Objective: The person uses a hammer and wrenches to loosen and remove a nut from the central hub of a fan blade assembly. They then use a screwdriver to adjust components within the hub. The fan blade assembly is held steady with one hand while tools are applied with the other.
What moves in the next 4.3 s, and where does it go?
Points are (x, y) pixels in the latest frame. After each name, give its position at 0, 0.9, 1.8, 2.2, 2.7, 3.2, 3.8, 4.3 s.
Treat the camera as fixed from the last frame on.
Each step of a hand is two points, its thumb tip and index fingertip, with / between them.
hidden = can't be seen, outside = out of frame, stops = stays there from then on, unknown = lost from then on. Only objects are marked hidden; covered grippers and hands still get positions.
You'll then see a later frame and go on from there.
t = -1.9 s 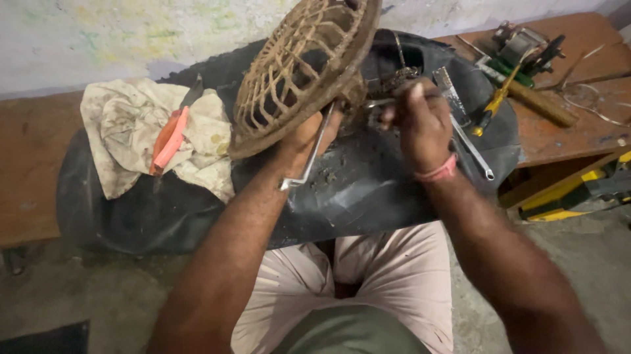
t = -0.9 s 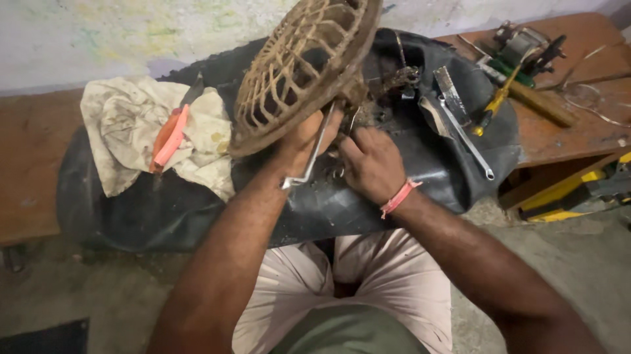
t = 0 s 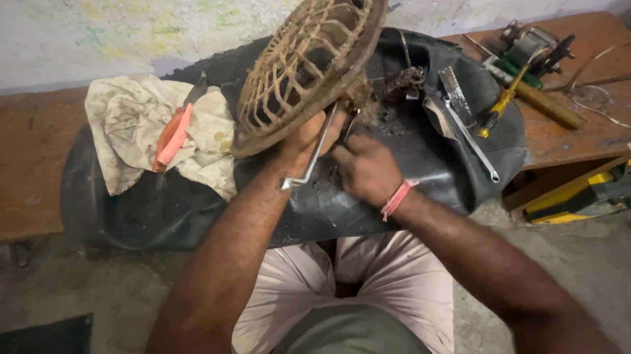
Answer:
small steel spanner: (350, 128) (391, 99) (348, 123) (360, 123) (381, 106) (378, 114) (375, 124) (388, 101)
right hand: (344, 165)/(337, 152) (420, 89)/(407, 94) (344, 168)/(339, 153) (346, 158)/(344, 139) (407, 99)/(393, 103) (375, 109)/(372, 114) (348, 157)/(359, 140) (398, 90)/(384, 97)

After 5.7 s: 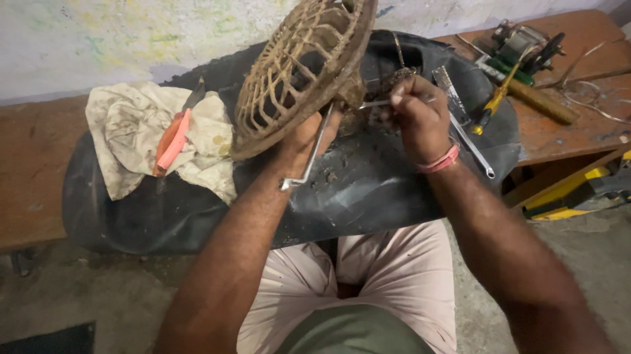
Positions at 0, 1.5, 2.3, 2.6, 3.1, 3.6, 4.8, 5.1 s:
long offset ring wrench: (314, 147) (316, 149) (312, 153) (312, 154) (347, 223) (437, 118) (445, 111) (445, 111)
small steel spanner: (385, 102) hidden hidden hidden hidden hidden (404, 100) (404, 100)
left hand: (340, 107)/(333, 77) (342, 105)/(335, 81) (342, 110)/(333, 87) (335, 112)/(330, 88) (312, 186)/(303, 175) (424, 163)/(413, 148) (316, 128)/(315, 112) (322, 122)/(318, 112)
right hand: (402, 97)/(397, 99) (350, 119)/(358, 106) (354, 117)/(363, 111) (365, 114)/(370, 108) (368, 114)/(373, 107) (359, 110)/(366, 102) (345, 124)/(348, 115) (345, 127)/(343, 112)

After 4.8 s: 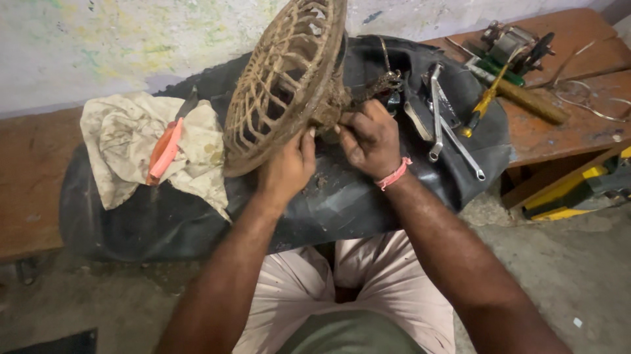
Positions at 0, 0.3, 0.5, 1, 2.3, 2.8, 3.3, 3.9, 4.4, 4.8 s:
rusty fan cage assembly: (289, 87) (288, 88) (288, 88) (289, 86) (289, 86) (289, 86) (289, 86) (289, 86) (289, 86) (303, 102)
left hand: (310, 133)/(309, 117) (316, 127)/(313, 117) (315, 128)/(312, 109) (324, 166)/(323, 153) (347, 167)/(345, 156) (343, 164)/(341, 153) (346, 163)/(343, 153) (348, 165)/(345, 154) (355, 159)/(353, 141) (360, 35)/(347, 11)
right hand: (338, 128)/(341, 120) (339, 131)/(336, 117) (342, 134)/(339, 119) (356, 118)/(360, 110) (360, 164)/(364, 158) (359, 160)/(358, 152) (355, 152)/(363, 159) (356, 151)/(356, 135) (373, 137)/(374, 132) (376, 136)/(378, 125)

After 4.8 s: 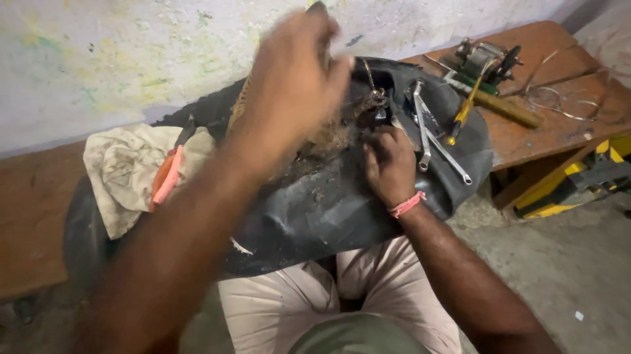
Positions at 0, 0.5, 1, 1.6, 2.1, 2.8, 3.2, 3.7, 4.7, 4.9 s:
rusty fan cage assembly: (296, 123) (288, 111) (311, 96) (271, 102) (275, 86) (273, 99) (274, 101) (283, 106) (299, 98) (302, 96)
yellow screwdriver: (465, 108) (465, 108) (465, 108) (465, 108) (465, 108) (465, 108) (465, 108) (465, 108) (491, 86) (462, 110)
left hand: (344, 58)/(330, 38) (335, 37)/(321, 34) (385, 90)/(421, 62) (237, 163)/(233, 112) (293, 140)/(283, 94) (312, 206)/(303, 186) (326, 179)/(303, 143) (330, 140)/(316, 121) (340, 129)/(325, 113) (344, 124)/(327, 110)
right hand: (367, 149)/(368, 138) (359, 153)/(368, 153) (358, 159)/(362, 155) (361, 152)/(367, 146) (371, 144)/(383, 116) (355, 148)/(362, 129) (350, 121)/(352, 105) (357, 141)/(362, 125) (483, 88)/(492, 67) (467, 121)/(465, 127)

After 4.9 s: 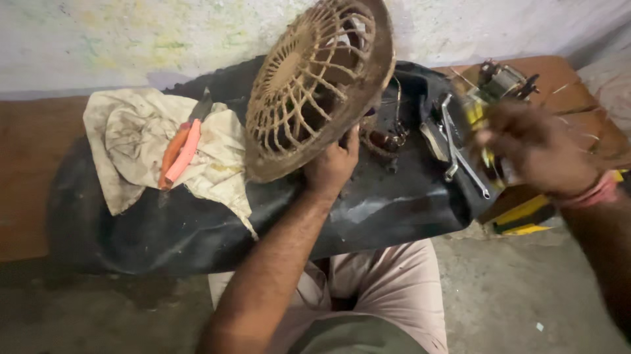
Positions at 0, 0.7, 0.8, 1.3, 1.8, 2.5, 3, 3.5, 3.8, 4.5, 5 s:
rusty fan cage assembly: (320, 88) (340, 85) (341, 86) (340, 92) (336, 92) (340, 80) (344, 77) (336, 83) (331, 85) (336, 81) (329, 89)
yellow screwdriver: (479, 128) (448, 62) (443, 64) (437, 65) (418, 79) (438, 110) (412, 100) (411, 99) (411, 98) (410, 95) (412, 88)
left hand: (359, 124)/(344, 107) (371, 120)/(361, 111) (372, 125)/(361, 112) (370, 130)/(360, 107) (366, 129)/(358, 104) (378, 114)/(358, 92) (379, 111)/(354, 85) (376, 115)/(355, 86) (375, 114)/(355, 88) (371, 115)/(349, 91) (372, 117)/(355, 92)
right hand: (478, 139)/(475, 144) (464, 72)/(447, 64) (456, 73)/(451, 67) (451, 69)/(440, 68) (438, 81)/(446, 72) (487, 135)/(466, 108) (470, 122)/(435, 95) (450, 84)/(441, 79) (429, 84)/(409, 81) (448, 102)/(437, 97) (426, 77)/(419, 78)

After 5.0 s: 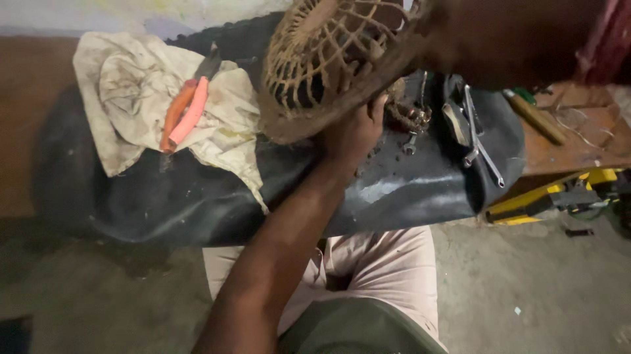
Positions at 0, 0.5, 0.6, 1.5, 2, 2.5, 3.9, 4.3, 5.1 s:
rusty fan cage assembly: (343, 59) (343, 61) (343, 61) (340, 57) (341, 60) (341, 57) (333, 68) (329, 63) (339, 56)
yellow screwdriver: (439, 64) (439, 58) (439, 60) (422, 69) (413, 74) (428, 70) (458, 107) stops
green-handled screwdriver: (525, 95) (525, 95) (525, 95) (525, 95) (525, 95) (525, 95) (525, 95) (508, 87) (567, 55)
left hand: (385, 93)/(371, 65) (384, 97)/(365, 68) (383, 96)/(365, 67) (377, 93)/(356, 68) (379, 94)/(356, 65) (375, 97)/(352, 67) (367, 103)/(355, 82) (364, 103)/(347, 80) (370, 100)/(348, 76)
right hand: (452, 54)/(442, 55) (444, 52)/(421, 56) (450, 54)/(425, 53) (455, 96)/(458, 83) (444, 109)/(433, 82) (464, 75)/(458, 72) (459, 140)/(465, 124) (516, 94)/(525, 83) (578, 58)/(579, 54)

